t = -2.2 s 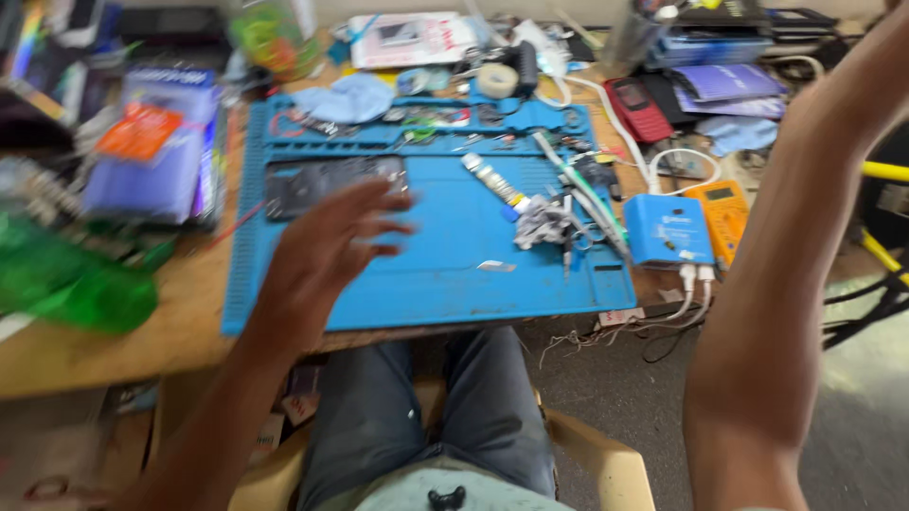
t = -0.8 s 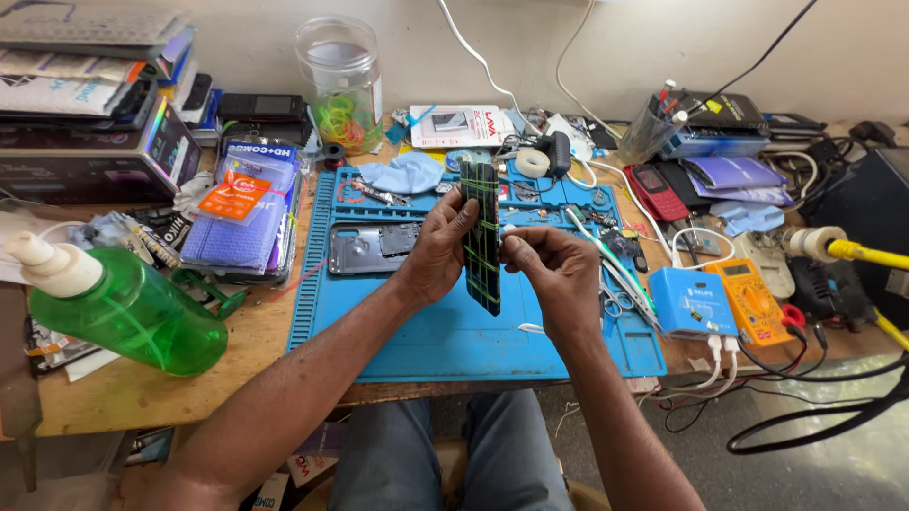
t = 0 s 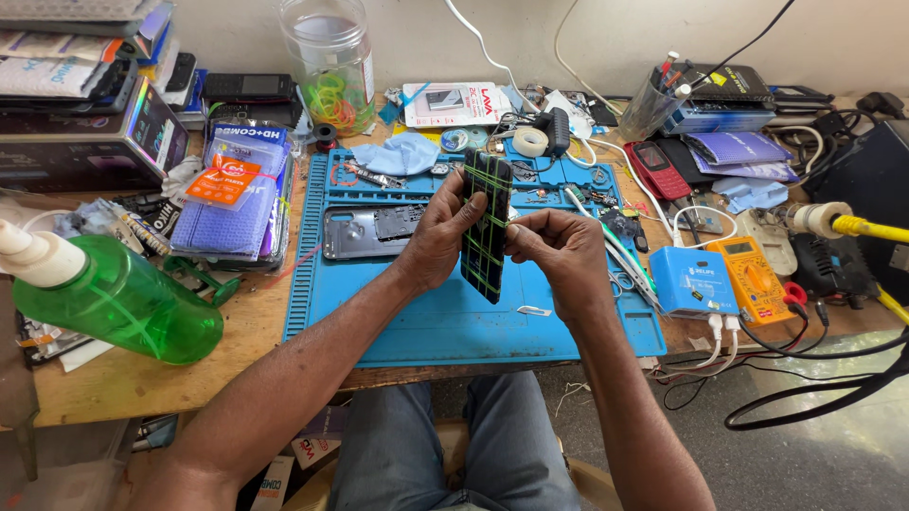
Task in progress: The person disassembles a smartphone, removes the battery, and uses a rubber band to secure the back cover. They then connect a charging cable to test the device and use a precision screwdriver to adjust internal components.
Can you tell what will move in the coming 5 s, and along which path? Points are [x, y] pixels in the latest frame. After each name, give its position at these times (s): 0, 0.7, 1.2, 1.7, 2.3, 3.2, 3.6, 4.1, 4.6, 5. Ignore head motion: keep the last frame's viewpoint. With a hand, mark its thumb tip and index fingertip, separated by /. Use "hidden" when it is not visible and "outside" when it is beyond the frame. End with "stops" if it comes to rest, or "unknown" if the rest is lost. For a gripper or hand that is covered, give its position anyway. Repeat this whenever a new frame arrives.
black smartphone: [486, 226] [493, 222] [498, 230] [495, 210] [473, 236] [467, 221] [468, 222] [462, 211] [428, 193] [449, 210]
green rubber band: [483, 280] [488, 273] [494, 281] [485, 288] [473, 297] [469, 278] [465, 279] [455, 276] [496, 290] [496, 290]
green rubber band: hidden [490, 247] [495, 253] [486, 256] [475, 259] [469, 242] [470, 243] [464, 230] [433, 213] [447, 234]
green rubber band: hidden [496, 174] [501, 187] [488, 183] [470, 179] [460, 168] [462, 170] [455, 162] [414, 142] [445, 157]
green rubber band: hidden [494, 209] [498, 220] [487, 219] [472, 217] [464, 201] [467, 203] [460, 193] [423, 173] [448, 190]
left hand: [482, 195]/[490, 184] [469, 186]/[489, 178] [482, 191]/[490, 180] [475, 195]/[463, 143] [418, 169]/[491, 146] [421, 172]/[484, 162] [428, 173]/[491, 171] [425, 164]/[484, 170] [380, 148]/[440, 142] [408, 157]/[471, 155]
right hand: [512, 230]/[510, 230] [528, 232]/[521, 217] [524, 241]/[522, 224] [502, 240]/[509, 212] [500, 283]/[494, 263] [503, 286]/[495, 259] [486, 283]/[486, 268] [478, 286]/[481, 278] [504, 285]/[504, 272] [467, 239]/[463, 228]

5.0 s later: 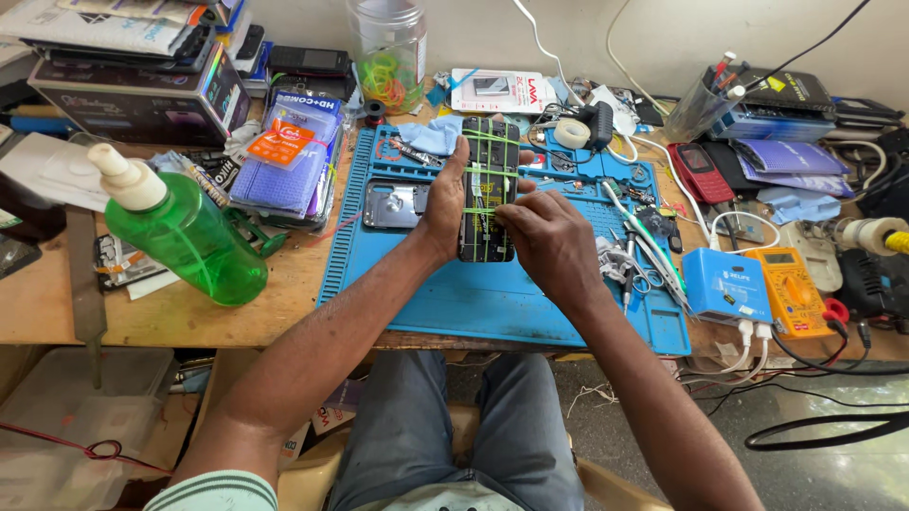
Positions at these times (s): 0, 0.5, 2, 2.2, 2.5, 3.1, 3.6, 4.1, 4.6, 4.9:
black smartphone: [489, 190] [495, 198] [494, 200] [496, 198] [495, 194] [454, 162] [484, 191] [499, 203] [507, 230] [512, 225]
green rubber band: [486, 212] [488, 217] [492, 219] [494, 218] [499, 216] [561, 257] [532, 243] stops
green rubber band: [491, 138] [501, 150] [497, 152] [500, 150] [497, 145] [436, 115] [481, 136] [506, 153] [517, 167] [553, 149]
green rubber band: [490, 170] [497, 180] [495, 182] [498, 182] [497, 174] [447, 140] [484, 170] [495, 188] [512, 205] [520, 213]
left hand: [455, 134]/[516, 138] [472, 143]/[527, 160] [469, 147]/[520, 160] [472, 146]/[522, 159] [464, 141]/[519, 156] [404, 115]/[463, 110] [444, 131]/[499, 119] [469, 146]/[522, 143] [492, 168]/[537, 197] [505, 172]/[551, 182]
right hand: [504, 218]/[502, 208] [503, 227]/[507, 214] [512, 227]/[512, 219] [509, 230]/[513, 225] [522, 237]/[525, 230] [543, 275]/[545, 272] [544, 231]/[543, 217] [517, 188]/[521, 182] [524, 173]/[531, 163] [569, 133]/[569, 136]

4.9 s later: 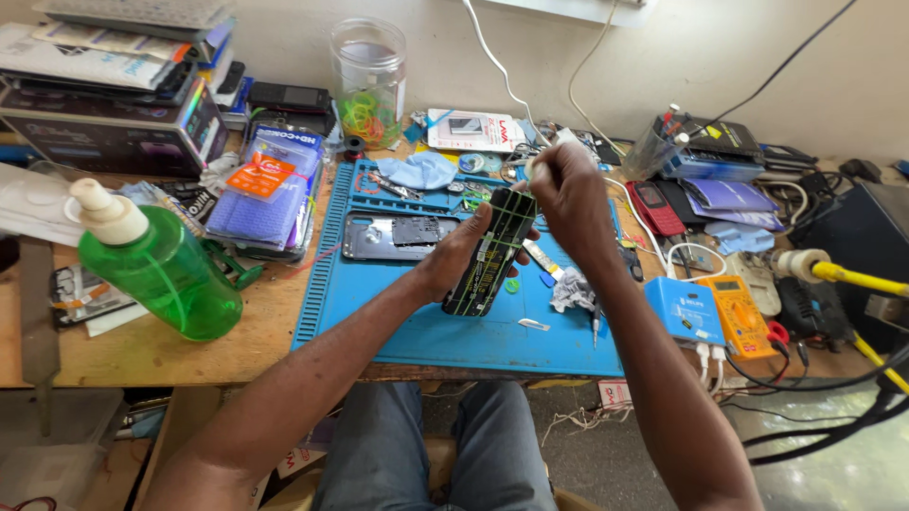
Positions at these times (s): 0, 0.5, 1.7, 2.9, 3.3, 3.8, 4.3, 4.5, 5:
green rubber band: [497, 241] [490, 228] [547, 159] hidden hidden hidden hidden hidden hidden
green rubber band: hidden [475, 242] hidden [478, 248] [480, 240] [511, 232] [511, 239] [509, 238] [503, 236]
left hand: [482, 203]/[525, 211] [457, 185]/[511, 189] [481, 202]/[536, 226] [474, 195]/[532, 220] [465, 190]/[517, 209] [500, 221]/[528, 207] [494, 217]/[526, 186] [493, 212]/[524, 185] [481, 215]/[518, 178]
right hand: [540, 167]/[540, 170] [535, 246]/[537, 237] [541, 154]/[546, 162] [543, 202]/[544, 200] [527, 215]/[525, 206] [534, 214]/[535, 221] [546, 208]/[547, 197] [524, 220]/[528, 211] [510, 229]/[514, 218]

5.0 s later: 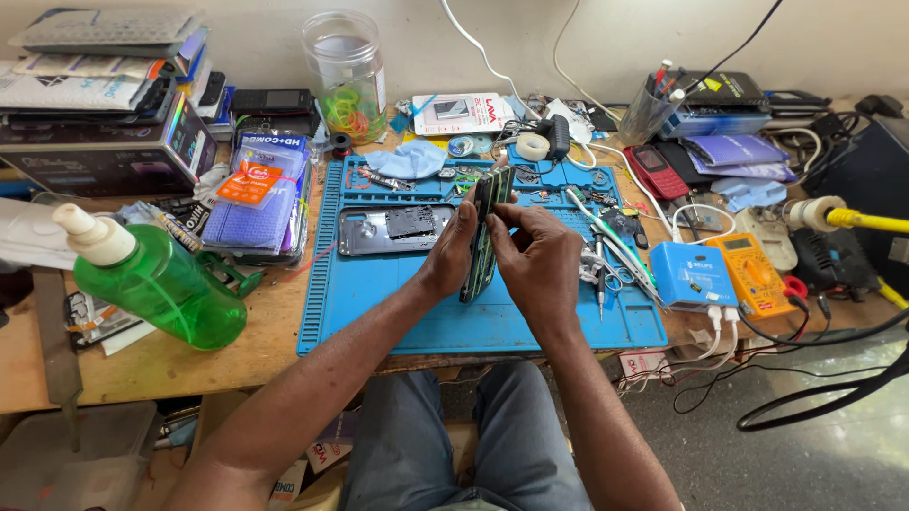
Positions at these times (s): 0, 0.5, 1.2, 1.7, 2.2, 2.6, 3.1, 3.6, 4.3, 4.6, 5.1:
black smartphone: [486, 236] [495, 239] [473, 230] [483, 237] [474, 240] [479, 234] [478, 278] [455, 222] [475, 241] [480, 249] [489, 248]
green rubber band: [489, 227] [505, 218] [459, 255] [502, 145] hidden hidden hidden hidden hidden hidden hidden
green rubber band: hidden hidden [473, 226] [488, 234] [479, 217] [498, 209] [467, 225] hidden hidden hidden hidden
green rubber band: hidden hidden [487, 225] [498, 234] hidden hidden hidden [471, 215] [488, 203] [501, 215] [527, 160]
left hand: [462, 207]/[500, 167] [486, 215]/[507, 166] [441, 180]/[477, 158] [444, 195]/[491, 157] [445, 194]/[482, 155] [461, 193]/[493, 155] [461, 219]/[501, 177] [427, 179]/[454, 148] [477, 202]/[486, 158] [485, 215]/[495, 170] [499, 229]/[511, 178]
right hand: [495, 219]/[498, 208] [516, 213]/[512, 216] [463, 320]/[469, 310] [520, 146]/[516, 155] [483, 220]/[487, 211] [503, 210]/[501, 213] [471, 209]/[470, 215] [456, 335]/[454, 325] [491, 209]/[496, 204] [504, 205]/[503, 213] [531, 163]/[525, 169]

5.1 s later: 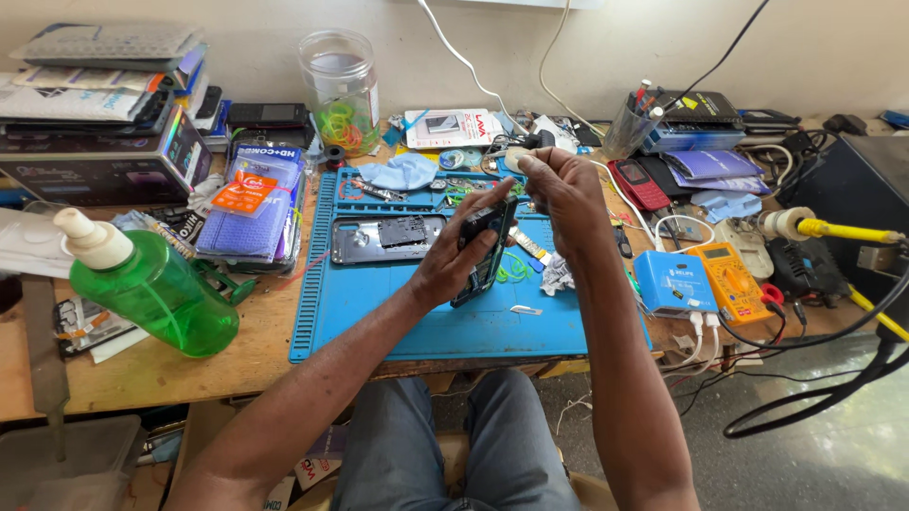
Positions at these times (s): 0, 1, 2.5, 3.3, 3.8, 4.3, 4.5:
black smartphone: [484, 251] [431, 212] [477, 202] [466, 242] [471, 277] [442, 360] [435, 405]
green rubber band: [520, 168] [531, 277] hidden hidden hidden hidden hidden
white charging cable: [665, 369] [665, 369] [665, 369] [665, 369] [665, 369] [679, 378] [701, 392]
left hand: [494, 232]/[505, 183] [402, 170]/[409, 133] [432, 177]/[443, 161] [452, 190]/[450, 184] [461, 249]/[466, 234] [449, 390]/[461, 371] [441, 413]/[452, 391]
right hand: [524, 170]/[518, 176] [527, 290]/[523, 275] [500, 246]/[497, 233] [486, 277]/[484, 262] [492, 320]/[489, 301] [655, 381]/[656, 373] [660, 370]/[669, 353]

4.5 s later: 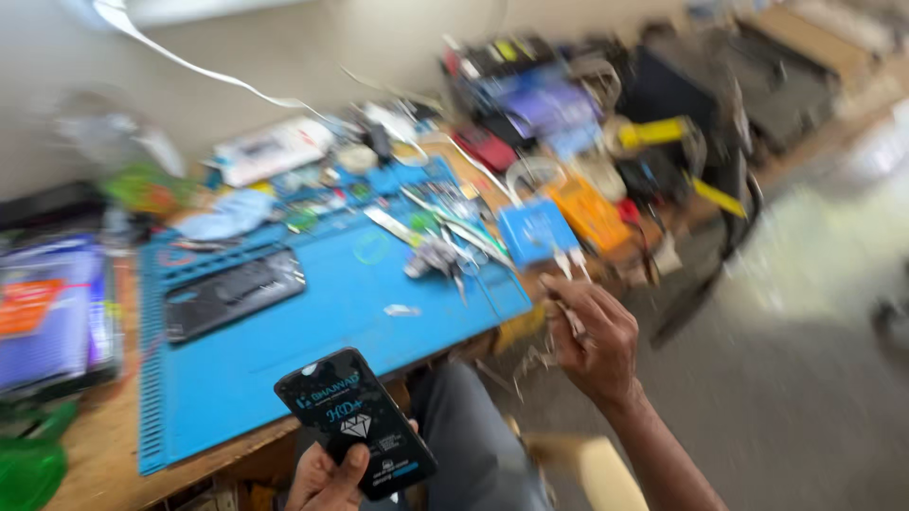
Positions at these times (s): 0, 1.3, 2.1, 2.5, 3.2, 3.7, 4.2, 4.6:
black smartphone: [355, 423] [177, 305] [349, 432] [559, 431] [323, 269] [357, 433] [214, 331] [266, 301]
white charging cable: [557, 309] [520, 273] [551, 340] [605, 327] [477, 336] [505, 404] [442, 409] [447, 421]
left hand: [359, 432]/[372, 398] [197, 320]/[198, 310] [351, 436]/[362, 400] [529, 441]/[536, 411] [321, 300]/[337, 277] [347, 441]/[355, 406] [236, 347]/[231, 317] [293, 316]/[281, 294]
right hand: [545, 287]/[545, 268] [409, 267]/[399, 251] [533, 365]/[540, 365] [579, 342]/[543, 353] [708, 400]/[697, 401] [885, 310]/[876, 303] [445, 299]/[432, 300] [399, 315]/[396, 305]

